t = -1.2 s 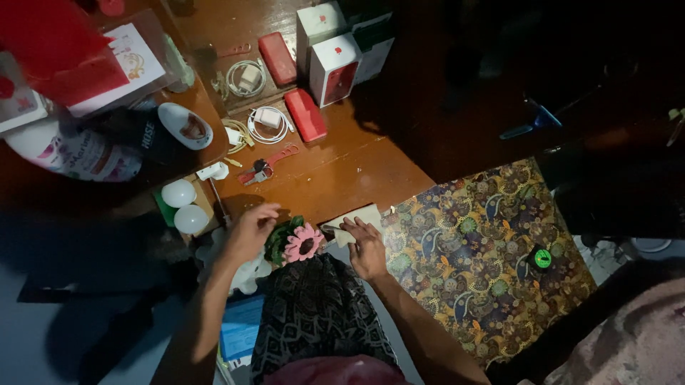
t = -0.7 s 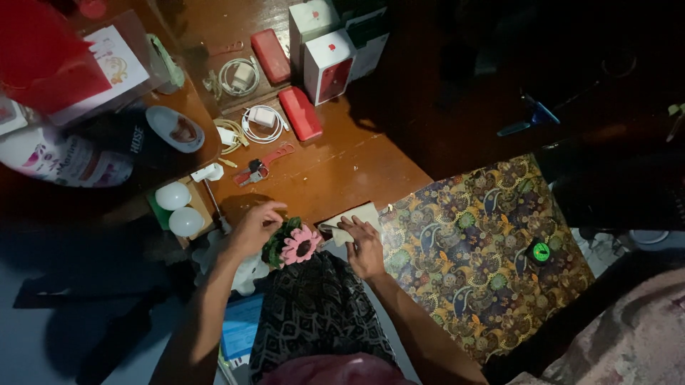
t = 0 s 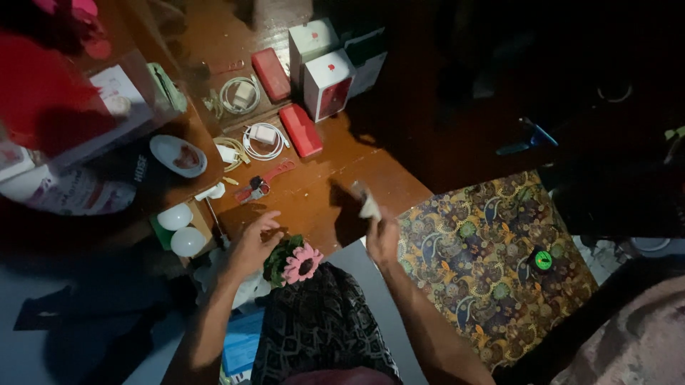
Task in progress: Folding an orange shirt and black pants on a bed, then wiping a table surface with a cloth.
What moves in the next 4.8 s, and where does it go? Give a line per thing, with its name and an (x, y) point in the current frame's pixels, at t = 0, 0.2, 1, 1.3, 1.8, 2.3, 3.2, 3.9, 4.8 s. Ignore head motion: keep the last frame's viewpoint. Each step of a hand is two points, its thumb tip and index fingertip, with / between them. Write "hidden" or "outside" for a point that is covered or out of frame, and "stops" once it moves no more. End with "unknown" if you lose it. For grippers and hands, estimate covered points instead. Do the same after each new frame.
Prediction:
small beige cloth: (369, 204) (371, 162) (362, 222) (389, 202) (392, 129) (369, 167) (365, 182) (403, 192) (416, 184)
left hand: (282, 235)/(280, 214) (276, 223)/(273, 203) (313, 206)/(316, 182) (319, 207)/(325, 181) stops
right hand: (371, 215)/(365, 207) (376, 177)/(377, 155) (373, 244)/(355, 224) (398, 215)/(391, 198) (385, 160)/(385, 146) (362, 176)/(353, 160) (354, 202)/(356, 182) (394, 204)/(395, 184) (413, 201)/(414, 182)

